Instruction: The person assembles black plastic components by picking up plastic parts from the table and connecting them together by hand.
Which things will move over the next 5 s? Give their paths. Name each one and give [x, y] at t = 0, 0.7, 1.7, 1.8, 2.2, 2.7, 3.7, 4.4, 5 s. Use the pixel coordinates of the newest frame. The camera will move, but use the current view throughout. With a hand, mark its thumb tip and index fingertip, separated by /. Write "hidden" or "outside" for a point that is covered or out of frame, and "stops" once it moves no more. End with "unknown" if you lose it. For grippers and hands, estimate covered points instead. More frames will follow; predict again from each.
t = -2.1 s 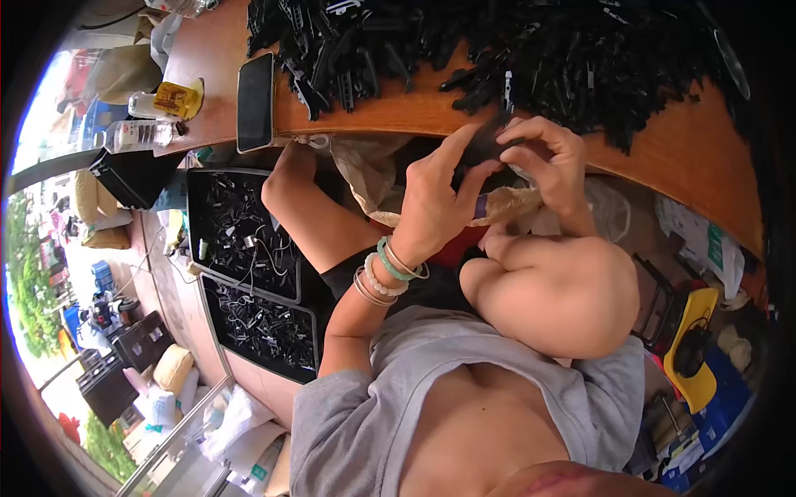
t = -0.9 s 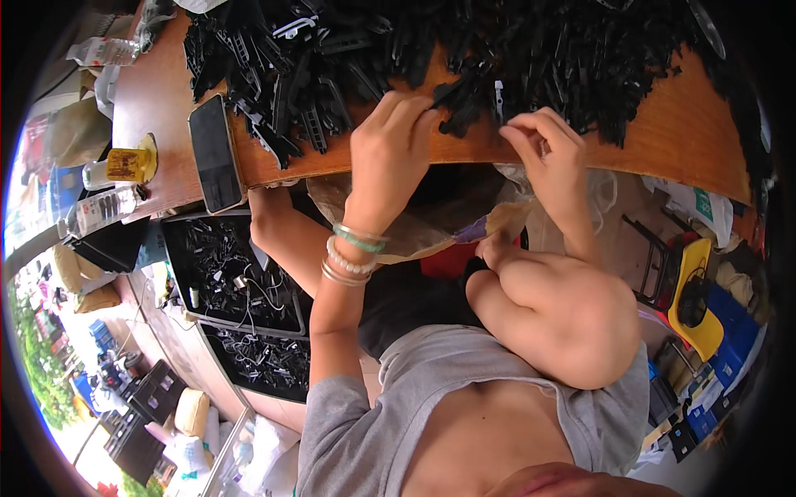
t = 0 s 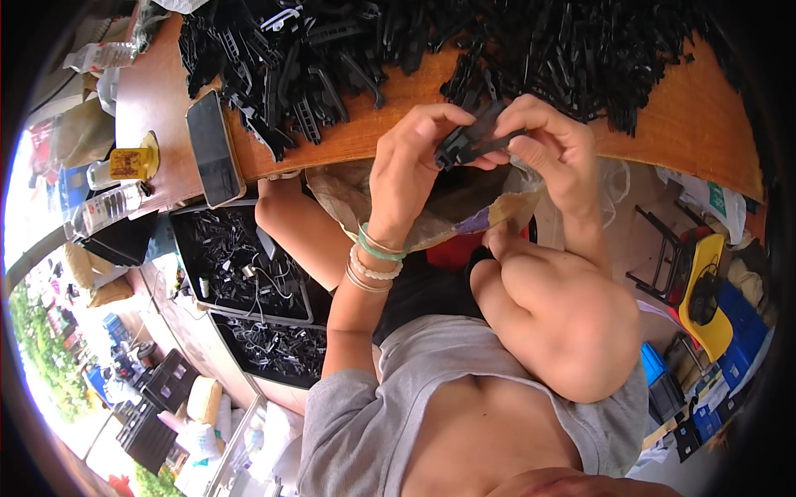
black plastic housing: [468, 134] [484, 149] hidden hidden hidden hidden hidden hidden hidden
black plastic lever: [493, 145] [503, 161] hidden hidden hidden hidden hidden hidden hidden
black plastic housing: hidden hidden hidden hidden hidden [400, 99] [469, 163] hidden hidden
left hand: [447, 120]/[462, 105] [483, 176]/[475, 132] [376, 99]/[384, 77] [378, 100]/[385, 79] [407, 97]/[389, 99] [403, 115]/[389, 103] [462, 182]/[458, 145] [356, 117]/[356, 95] [373, 100]/[381, 78]
right hand: [511, 142]/[499, 130] [508, 148]/[515, 111] [492, 104]/[479, 94] [491, 103]/[478, 92] [478, 107]/[462, 91] [494, 47]/[501, 28] [478, 174]/[478, 133] [490, 101]/[491, 84] [495, 98]/[481, 81]

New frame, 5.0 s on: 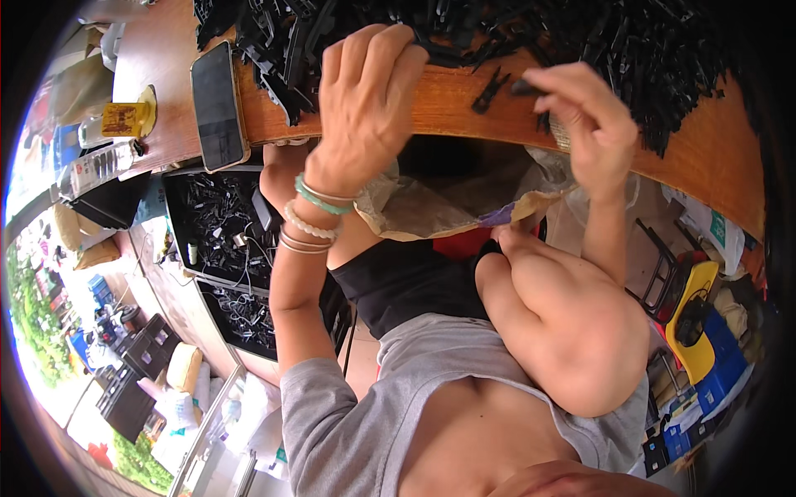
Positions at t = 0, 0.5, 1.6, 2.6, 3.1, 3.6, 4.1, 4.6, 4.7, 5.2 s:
black plastic housing: [435, 53] [494, 120] hidden hidden hidden hidden hidden hidden hidden hidden
black plastic lever: [530, 87] [518, 139] hidden hidden hidden hidden hidden hidden hidden hidden
black plastic housing: hidden hidden hidden [500, 129] [497, 143] [475, 161] hidden hidden hidden hidden
black plastic lever: [490, 91] [490, 91] [487, 91] [521, 146] [526, 141] [501, 161] hidden hidden hidden hidden
black plastic housing: hidden hidden hidden hidden hidden hidden hidden [392, 69] [435, 109] [492, 130]
black plastic lever: hidden hidden hidden hidden hidden hidden hidden [540, 108] [519, 139] [519, 143]
left hand: [408, 72]/[423, 50] [495, 145]/[495, 112] [390, 47]/[402, 33] [492, 156]/[493, 113] [492, 159]/[494, 125] [459, 173]/[457, 135] [300, 48]/[289, 44] [390, 93]/[366, 79] [440, 117]/[415, 97] [495, 158]/[490, 114]
right hand: [542, 94]/[534, 74] [514, 137]/[518, 122] [507, 96]/[497, 81] [516, 148]/[524, 122] [511, 149]/[518, 116] [489, 171]/[487, 137] [495, 50]/[489, 34] [536, 115]/[537, 93] [525, 146]/[519, 122] [516, 151]/[508, 133]

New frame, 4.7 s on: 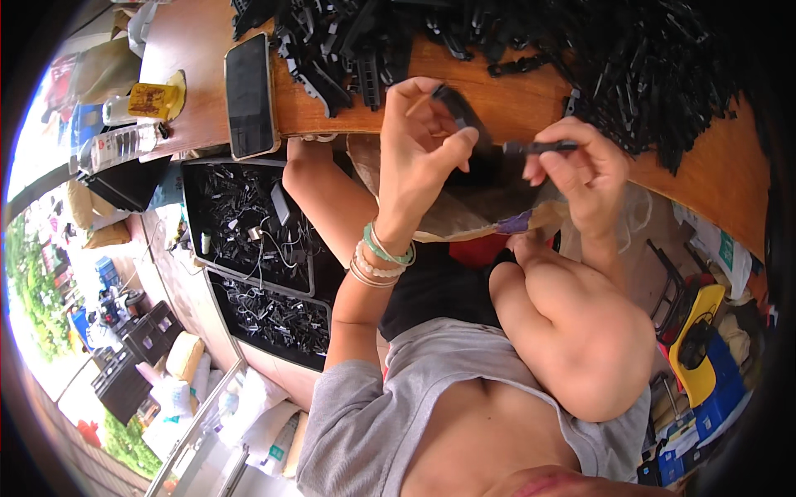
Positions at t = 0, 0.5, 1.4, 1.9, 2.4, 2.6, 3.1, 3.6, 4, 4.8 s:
black plastic housing: [461, 116] [513, 139] [514, 162] hidden hidden hidden hidden hidden hidden hidden
black plastic housing: hidden hidden hidden hidden hidden hidden [506, 127] [521, 162] [518, 168] [505, 155]
black plastic lever: hidden hidden hidden hidden [557, 79] [556, 103] [550, 136] [542, 170] [541, 168] [527, 156]
left hand: [466, 124]/[443, 104] [515, 165]/[512, 123] [509, 175]/[512, 141] [385, 53]/[374, 38] [352, 29]/[344, 36] [354, 34]/[343, 32] [492, 136]/[497, 119] [508, 182]/[513, 141] [510, 184]/[515, 146] [493, 176]/[494, 142]
right hand: [544, 154]/[539, 132] [535, 159]/[529, 142] [542, 156]/[534, 135] [545, 85]/[539, 66] [562, 87]/[561, 70] [560, 114]/[562, 97] [529, 160]/[532, 148] [530, 172]/[535, 134] [529, 169]/[534, 144] [504, 169]/[503, 131]

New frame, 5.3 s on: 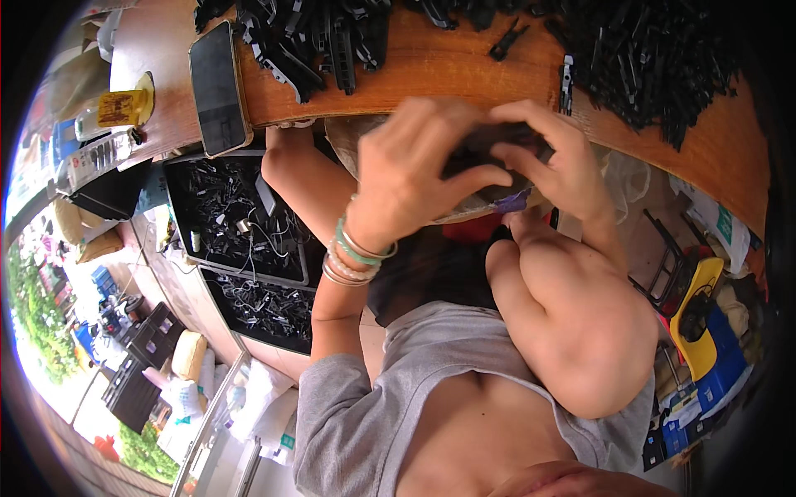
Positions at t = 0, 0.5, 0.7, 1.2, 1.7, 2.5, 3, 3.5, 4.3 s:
black plastic housing: hidden [400, 68] [404, 62] [498, 106] [508, 135] hidden hidden hidden hidden
black plastic lever: [507, 41] [501, 38] [517, 45] [526, 123] [540, 134] hidden hidden hidden hidden
black plastic housing: hidden hidden hidden hidden hidden hidden [442, 64] [520, 112] [517, 138]
black plastic lever: hidden hidden hidden hidden hidden hidden [568, 74] [549, 125] [542, 138]
left hand: [482, 152]/[467, 108] [358, 82]/[382, 50] [379, 74]/[391, 45] [493, 134]/[497, 97] [500, 154]/[501, 114] [361, 48]/[373, 28] [421, 51]/[440, 36] [522, 138]/[518, 97] [503, 160]/[505, 119]
right hand: [499, 143]/[493, 117] [522, 38]/[514, 29] [531, 63]/[529, 55] [515, 128]/[519, 108] [516, 140]/[523, 106] [543, 93]/[561, 85] [581, 92]/[584, 74] [535, 132]/[538, 113] [519, 155]/[531, 118]

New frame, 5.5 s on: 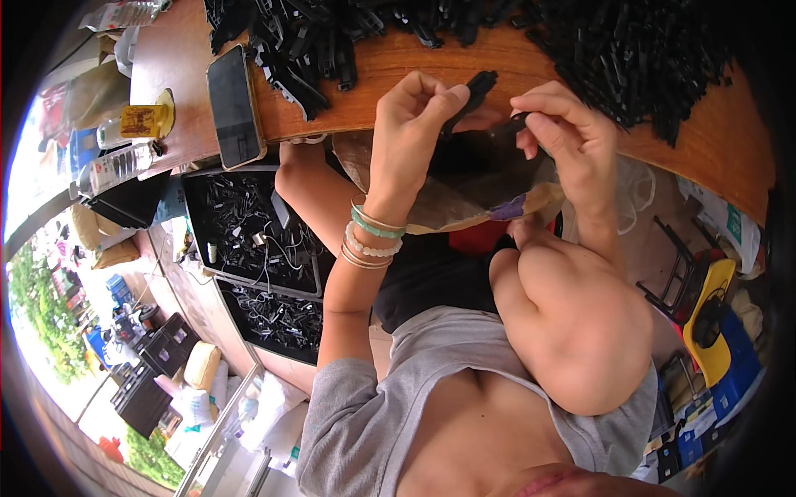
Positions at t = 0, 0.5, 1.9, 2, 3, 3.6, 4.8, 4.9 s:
black plastic housing: [468, 101] [501, 121] hidden hidden hidden hidden hidden hidden
black plastic lever: [512, 124] [528, 134] hidden hidden hidden hidden hidden hidden
black plastic housing: hidden hidden hidden hidden [506, 126] [503, 149] hidden hidden
black plastic lever: hidden hidden [502, 59] [502, 59] [502, 59] [502, 59] [496, 123] [494, 123]
left hand: [464, 92]/[459, 89] [501, 145]/[494, 106] [404, 16]/[414, 11] [419, 36]/[428, 29] [500, 152]/[498, 110] [488, 165]/[491, 130] [454, 91]/[451, 98] [454, 95]/[466, 91]
right hand: [530, 121]/[510, 105] [525, 127]/[528, 110] [567, 78]/[570, 64] [563, 82]/[567, 66] [520, 143]/[522, 124] [514, 155]/[519, 125] [493, 133]/[492, 117] [489, 129]/[488, 113]

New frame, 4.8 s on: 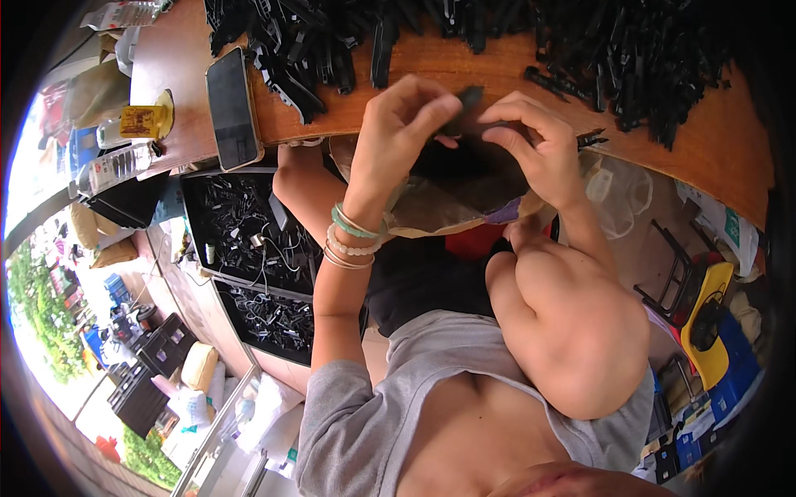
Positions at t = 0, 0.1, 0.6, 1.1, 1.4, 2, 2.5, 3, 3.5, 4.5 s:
black plastic housing: [460, 109] [467, 114] [484, 130] [490, 149] [490, 152] [508, 136] [503, 140] hidden hidden hidden
black plastic lever: [490, 127] [488, 127] [504, 142] [511, 149] [511, 149] [524, 138] [524, 141] hidden hidden hidden
black plastic housing: [383, 57] [383, 57] [383, 57] [383, 57] [383, 57] [383, 57] [383, 57] [393, 76] [487, 138] [501, 154]
black plastic lever: [590, 139] [590, 139] [590, 139] [590, 139] [590, 139] [590, 139] [590, 139] [579, 147] [497, 161] [526, 154]
left hand: [448, 95]/[446, 102] [448, 100]/[461, 95] [473, 158]/[470, 116] [481, 165]/[483, 130] [479, 169]/[482, 131] [482, 159]/[486, 123] [496, 163]/[493, 124] [393, 87]/[380, 83] [472, 128]/[475, 124] [492, 168]/[497, 135]
right hand: [487, 137]/[486, 121] [483, 133]/[481, 117] [494, 142]/[499, 115] [501, 151]/[502, 126] [499, 154]/[498, 125] [493, 149]/[489, 114] [499, 151]/[493, 114] [581, 150]/[582, 129] [504, 165]/[500, 143] [518, 157]/[519, 129]

